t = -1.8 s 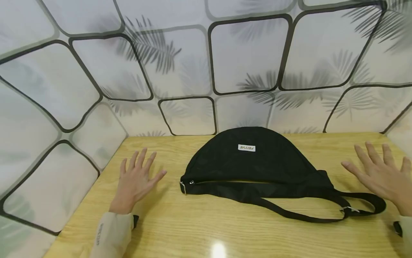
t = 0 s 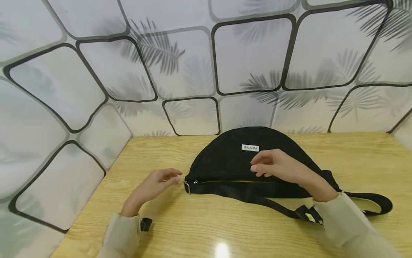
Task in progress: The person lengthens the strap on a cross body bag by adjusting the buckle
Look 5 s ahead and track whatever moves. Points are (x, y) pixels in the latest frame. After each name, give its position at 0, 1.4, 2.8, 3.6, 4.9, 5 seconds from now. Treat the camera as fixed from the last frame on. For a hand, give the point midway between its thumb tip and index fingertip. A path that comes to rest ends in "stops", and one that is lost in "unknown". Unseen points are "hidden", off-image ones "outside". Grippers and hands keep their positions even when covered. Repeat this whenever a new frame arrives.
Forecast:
left hand: (181, 176) (184, 183) (190, 175) (197, 180) (201, 180) (200, 180)
right hand: (250, 166) (218, 181) (200, 183) (205, 176) (201, 179) (202, 178)

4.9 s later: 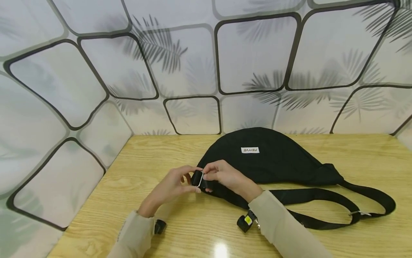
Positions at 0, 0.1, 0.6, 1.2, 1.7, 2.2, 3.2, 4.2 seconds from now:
right hand: (202, 178) (203, 178) (214, 184) (209, 183) (220, 184) (205, 178) (205, 177) (200, 179)

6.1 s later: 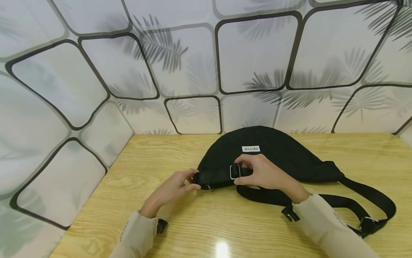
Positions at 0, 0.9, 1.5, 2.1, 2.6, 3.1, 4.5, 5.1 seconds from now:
left hand: (201, 180) (200, 179) (217, 173) (236, 175) (238, 177) (238, 175) (244, 174) (243, 172)
right hand: (234, 173) (241, 177) (240, 177) (241, 175) (242, 176) (247, 177) (250, 175) (249, 175)

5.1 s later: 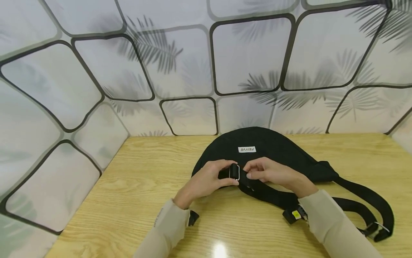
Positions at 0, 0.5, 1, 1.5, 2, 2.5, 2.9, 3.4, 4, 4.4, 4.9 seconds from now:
left hand: (238, 172) (239, 173) (239, 174) (243, 179) (240, 175) (241, 182) (241, 181) (239, 176) (235, 175) stops
right hand: (245, 175) (245, 177) (247, 178) (246, 177) (249, 179) (245, 174) (244, 170) (239, 172) (233, 175) (234, 176) (244, 175)

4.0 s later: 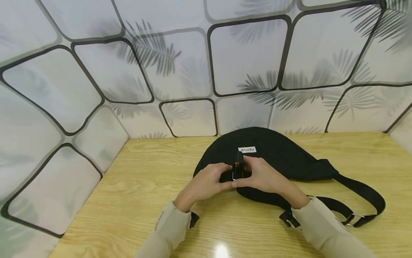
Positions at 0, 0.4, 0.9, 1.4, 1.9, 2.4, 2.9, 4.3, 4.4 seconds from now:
left hand: (235, 175) (235, 176) (234, 176) (232, 178) (229, 178) (222, 177) (223, 179) (260, 175) (262, 175)
right hand: (232, 176) (234, 176) (243, 175) (252, 177) (259, 174) (268, 172) (266, 173) (262, 173) (262, 173)

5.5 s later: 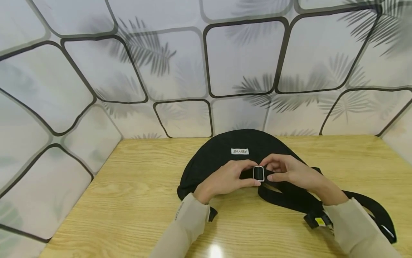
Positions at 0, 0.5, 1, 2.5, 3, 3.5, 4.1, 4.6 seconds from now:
left hand: (260, 174) (259, 172) (258, 169) (263, 173) (258, 166) (262, 170) (263, 173) (259, 171)

